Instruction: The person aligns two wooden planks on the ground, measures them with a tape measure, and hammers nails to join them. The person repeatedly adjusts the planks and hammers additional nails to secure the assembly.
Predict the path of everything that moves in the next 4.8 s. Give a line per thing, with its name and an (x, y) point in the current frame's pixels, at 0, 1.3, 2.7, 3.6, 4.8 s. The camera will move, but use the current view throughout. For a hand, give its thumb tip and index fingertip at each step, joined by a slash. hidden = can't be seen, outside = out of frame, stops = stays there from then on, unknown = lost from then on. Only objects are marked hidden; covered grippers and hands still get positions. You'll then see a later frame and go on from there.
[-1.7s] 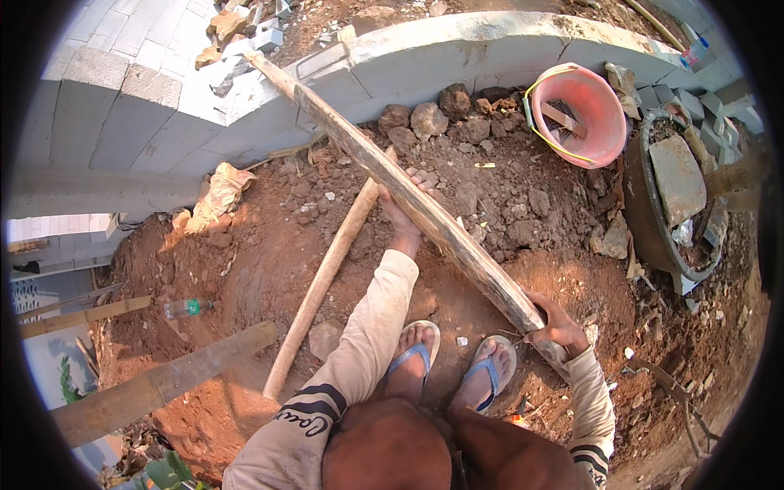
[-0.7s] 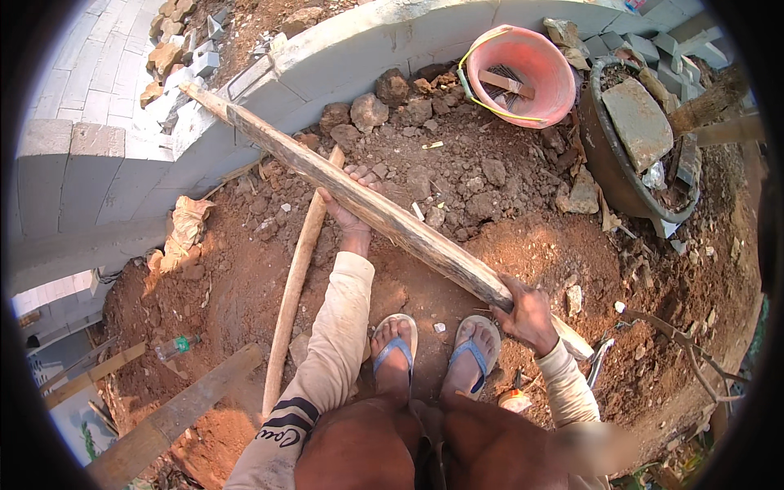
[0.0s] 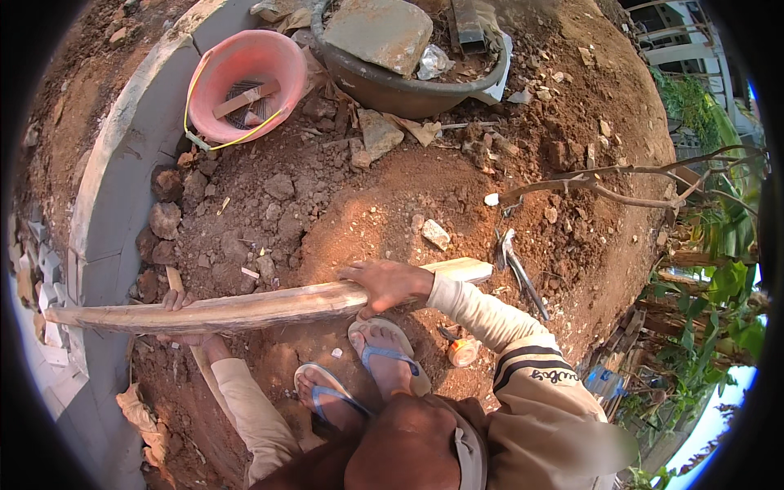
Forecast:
long wooden plank with protruding nails: (251, 309) (277, 292) (302, 295) (318, 286) (285, 279)
long pale wooden plank: (254, 322) (284, 317) (306, 307) (320, 296) (286, 290)
left hand: (165, 343)/(164, 306) (255, 330)/(259, 286) (237, 330)/(237, 291) (234, 322)/(233, 285) (242, 319)/(236, 282)
right hand: (363, 319)/(341, 276) (351, 298)/(334, 266) (473, 251)/(472, 245) (470, 250)/(462, 253) (481, 255)/(472, 243)

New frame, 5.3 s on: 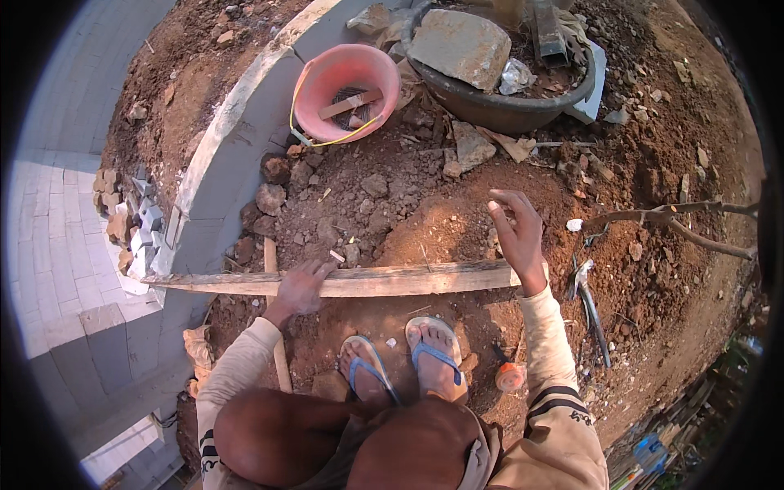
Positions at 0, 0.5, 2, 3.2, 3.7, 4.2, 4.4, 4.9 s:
long wooden plank with protruding nails: (337, 279) (322, 289) stops
long pale wooden plank: (337, 290) (327, 300) (326, 301) stops
pink bucket with yellow handle: (347, 94) (347, 94) (392, 125) stops
short flat piece of wood: (350, 103) (350, 103) (350, 103) (350, 103) (385, 143) (408, 104) stops
left hand: (325, 301)/(330, 267) (326, 299)/(339, 272) (335, 306)/(344, 276) (337, 298)/(349, 274) (337, 298)/(348, 272) (337, 296)/(346, 277) stops
right hand: (495, 206)/(495, 195) (397, 114)/(404, 126) (385, 165)/(389, 168) (403, 166)/(404, 165) (398, 152)/(391, 140) (411, 122)/(413, 105) (414, 120)/(411, 106) (414, 109)/(417, 104)

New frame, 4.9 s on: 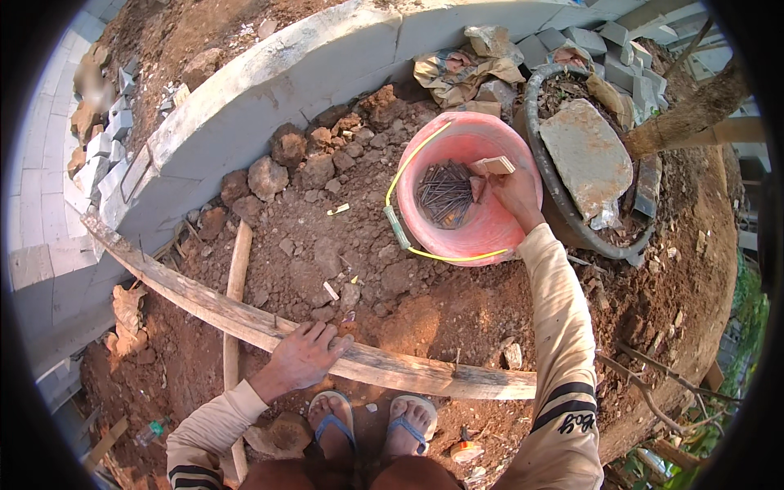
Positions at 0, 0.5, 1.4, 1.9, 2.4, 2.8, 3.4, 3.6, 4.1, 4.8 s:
long wooden plank with protruding nails: (312, 344) (310, 346) (303, 343) (286, 334) (341, 350) (360, 337) (411, 378) (410, 375) (413, 375) (404, 365)
long pale wooden plank: (310, 356) (307, 358) (300, 355) (283, 346) (337, 362) (357, 349) (407, 387) (406, 385) (409, 383) (399, 374)
steel nail: hidden hidden hidden hidden (577, 318) (533, 384) (532, 377) (532, 377) (528, 380) (518, 376)
left hand: (329, 360)/(345, 339) (330, 360)/(345, 340) (332, 366)/(346, 340) (335, 362)/(350, 337) (313, 354)/(337, 330) (305, 346)/(328, 315) (332, 372)/(365, 324) (419, 387)/(454, 350) (520, 388)/(532, 379) (520, 388)/(526, 381)
right hand: (491, 174)/(494, 168) (451, 204)/(432, 181) (431, 180)/(432, 183) (440, 178)/(435, 173) (576, 322)/(577, 317) (539, 391)/(542, 389) (533, 387)/(542, 384) (532, 388)/(542, 385) (530, 395)/(542, 389) (541, 409)/(547, 407)

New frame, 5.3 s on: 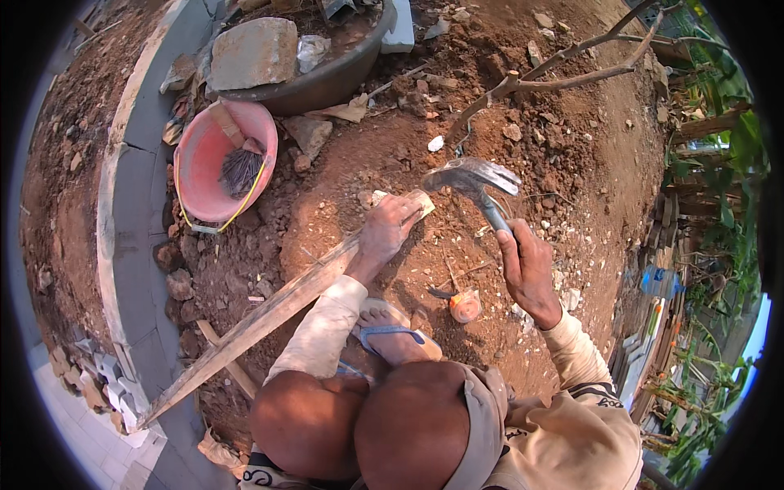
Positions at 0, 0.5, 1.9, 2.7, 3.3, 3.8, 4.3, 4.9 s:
long wooden plank with protruding nails: (294, 293) (291, 295) (283, 298) (287, 297) (281, 302) stops
long pale wooden plank: (300, 301) (297, 304) (289, 307) (293, 307) (287, 311) stops
claw hammer: (492, 213) (520, 212) (434, 189) (481, 222) (482, 228) (508, 214) (515, 217) (649, 252)
left hand: (418, 216)/(418, 206) (418, 219)/(419, 206) (380, 243)/(374, 211) stops
right hand: (504, 234)/(503, 237) (509, 239)/(510, 231) (416, 204)/(432, 208) (476, 240)/(481, 242) (491, 262)/(499, 264) (513, 258)/(517, 266) (522, 262)/(521, 272) (600, 288)/(575, 274)

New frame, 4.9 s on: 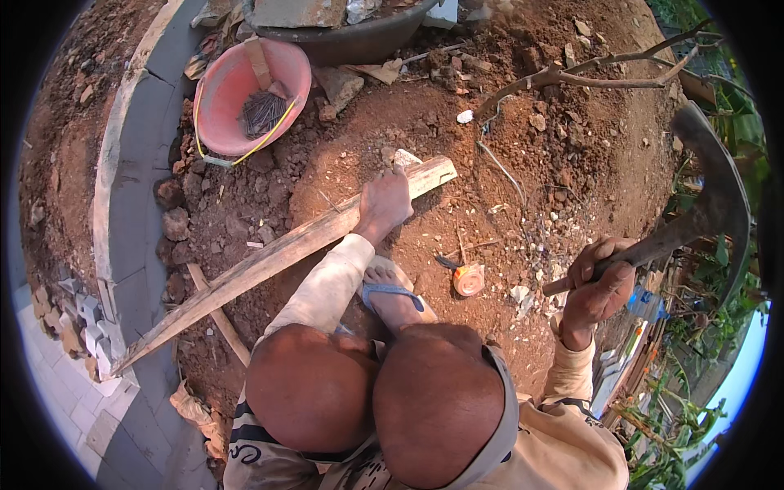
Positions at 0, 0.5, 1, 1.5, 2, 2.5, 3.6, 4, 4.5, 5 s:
claw hammer: (662, 243) (669, 261) (667, 261) (680, 298) (686, 302) (686, 300) (618, 289) (692, 322) (672, 307) (535, 211)
right hand: (615, 267)/(591, 253) (624, 277)/(597, 260) (616, 277)/(590, 264) (663, 312)/(635, 272) (675, 320)/(651, 278) (673, 308)/(645, 270) (585, 259)/(567, 235) (684, 371)/(685, 310) (658, 321)/(638, 272) (508, 223)/(506, 224)

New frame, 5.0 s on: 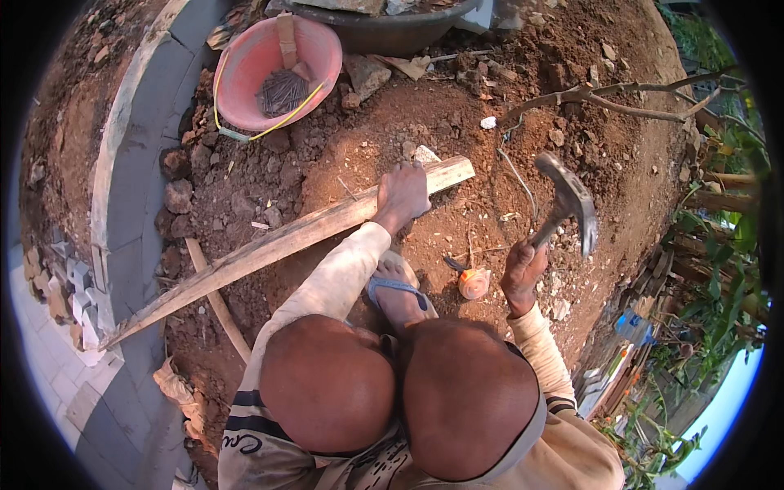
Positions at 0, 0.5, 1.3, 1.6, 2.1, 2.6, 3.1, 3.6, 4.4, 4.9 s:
long wooden plank with protruding nails: (284, 238) (273, 244) (217, 274) (209, 277) (204, 280) (214, 275) (220, 272) (235, 264) (249, 252) (248, 253)
long pale wooden plank: (289, 247) (278, 255) (223, 282) (215, 288) (211, 292) (220, 286) (224, 283) (240, 275) (254, 263) (253, 263)
claw hammer: (551, 223) (496, 207) (505, 203) (504, 198) (499, 194) (499, 199) (494, 206) (493, 218) (501, 229) (478, 237)
left hand: (421, 202)/(412, 176) (425, 201)/(417, 170) (302, 265)/(279, 225) (273, 259)/(270, 234) (271, 254)/(271, 236) (275, 260)/(269, 233) (276, 265)/(266, 232) (270, 267)/(272, 235) (280, 263)/(273, 223) (311, 257)/(285, 218)
right hand: (526, 231)/(521, 232) (502, 228)/(503, 240) (502, 220)/(505, 222) (496, 213)/(500, 211) (481, 207)/(489, 205) (496, 221)/(498, 220) (493, 227)/(493, 233) (490, 232)/(492, 238) (502, 243)/(502, 257) (367, 91)/(366, 86)

